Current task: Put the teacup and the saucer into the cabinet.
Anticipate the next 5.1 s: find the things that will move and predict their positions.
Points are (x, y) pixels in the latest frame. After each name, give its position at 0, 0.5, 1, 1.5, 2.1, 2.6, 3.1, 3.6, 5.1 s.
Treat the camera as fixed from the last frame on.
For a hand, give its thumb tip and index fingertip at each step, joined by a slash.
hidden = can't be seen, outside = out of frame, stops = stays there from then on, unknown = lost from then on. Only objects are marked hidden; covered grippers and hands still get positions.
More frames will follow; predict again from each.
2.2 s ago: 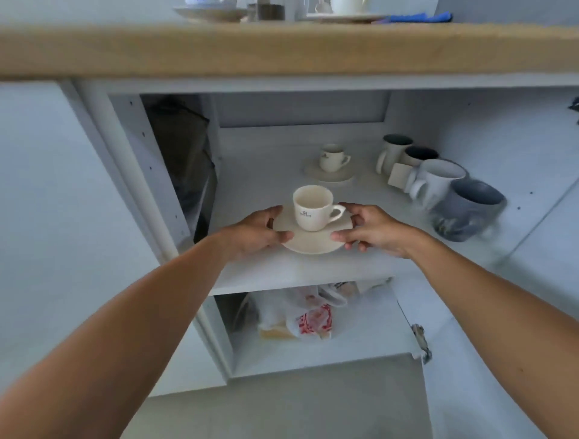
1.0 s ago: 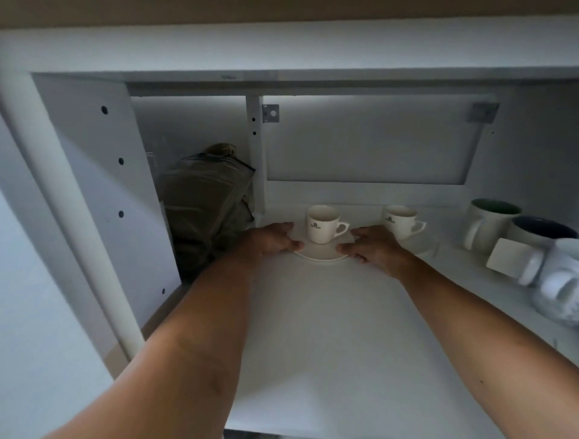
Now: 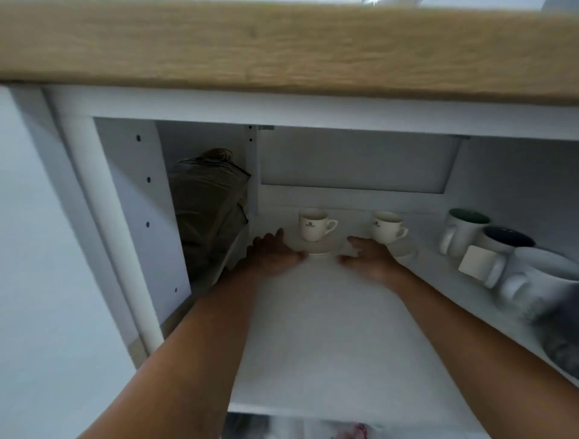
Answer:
cream teacup with saucer: (424, 61) (424, 61) (424, 61) (424, 61) (424, 61) (424, 61) (429, 53) (437, 1) hidden
left hand: (310, 252)/(281, 228) (336, 312)/(312, 266) unknown
right hand: (334, 258)/(348, 239) (365, 329)/(380, 277) unknown

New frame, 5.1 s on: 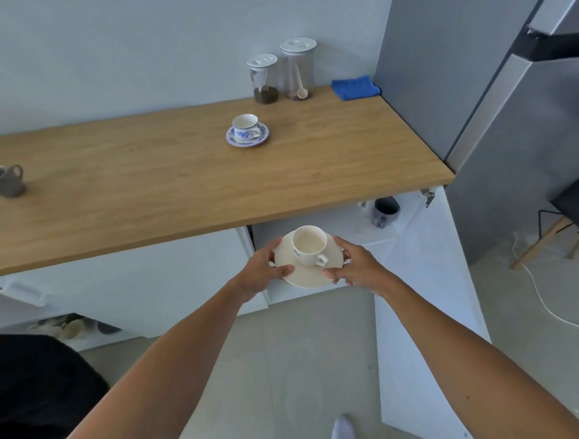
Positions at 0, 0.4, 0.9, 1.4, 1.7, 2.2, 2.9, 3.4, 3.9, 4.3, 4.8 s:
cream teacup with saucer: (308, 253) (314, 254) (326, 225) (330, 211) (332, 207) (332, 208) stops
left hand: (296, 269)/(290, 243) (304, 266)/(297, 245) (316, 235)/(309, 218) (323, 218)/(319, 206) (324, 214)/(315, 201) (322, 215)/(313, 205) (316, 256)/(302, 231) (308, 264)/(291, 227) (266, 202)/(247, 165) (237, 155)/(222, 132) (236, 136)/(227, 128)
right hand: (325, 276)/(323, 242) (327, 271)/(335, 241) (332, 239)/(338, 219) (335, 223)/(345, 209) (337, 218)/(347, 207) (340, 221)/(349, 213) (343, 260)/(356, 240) (352, 266)/(369, 232) (312, 201)/(329, 170) (271, 153)/(286, 133) (261, 137)/(268, 124)

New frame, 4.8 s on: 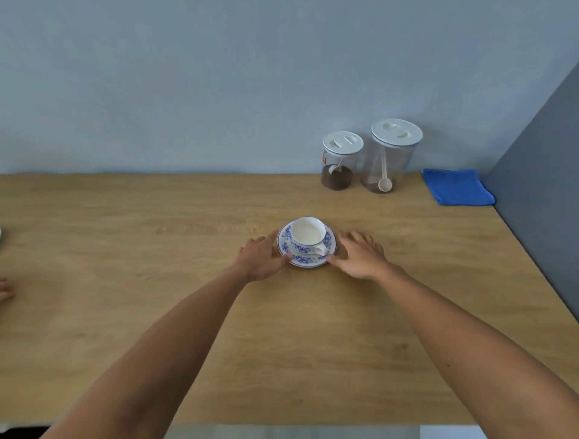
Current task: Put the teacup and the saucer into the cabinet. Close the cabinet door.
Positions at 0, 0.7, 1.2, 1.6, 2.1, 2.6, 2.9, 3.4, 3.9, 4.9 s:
blue floral teacup with saucer: (308, 241) (310, 242) (342, 315) outside outside (362, 425) (351, 377) (338, 344) (341, 349) (341, 349)
left hand: (292, 254)/(281, 232) (292, 252)/(294, 225) (317, 321)/(324, 285) outside/(363, 417) outside (343, 425)/(340, 385) (334, 373)/(335, 353) (323, 337)/(322, 326) (322, 346)/(311, 329) outside
right hand: (325, 257)/(336, 231) (325, 259)/(322, 231) (357, 336)/(362, 301) outside outside (375, 436)/(373, 404) (360, 383)/(361, 367) (347, 344)/(349, 337) (355, 354)/(363, 332) outside

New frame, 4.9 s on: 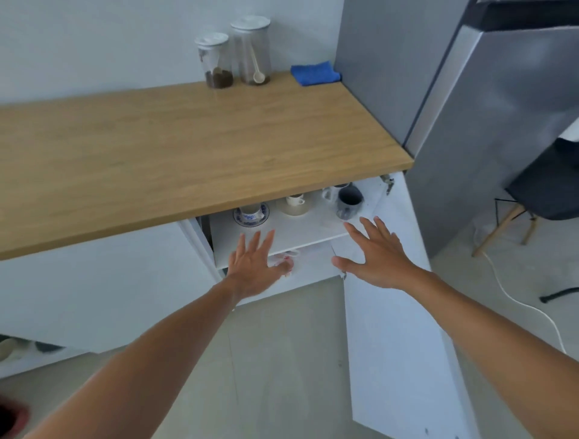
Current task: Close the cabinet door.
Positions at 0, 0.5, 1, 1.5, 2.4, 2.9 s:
white cabinet door: (398, 317) (398, 317) (412, 303) (351, 279) (310, 227) (306, 226)
left hand: (292, 260)/(271, 228) (413, 365)/(381, 319) outside/(438, 374) (301, 379)/(297, 364) (156, 222)/(186, 236) (150, 214)/(185, 226)
right hand: (334, 257)/(346, 220) (481, 389)/(468, 350) outside (313, 403)/(314, 398) (202, 253)/(208, 254) (199, 240)/(204, 242)

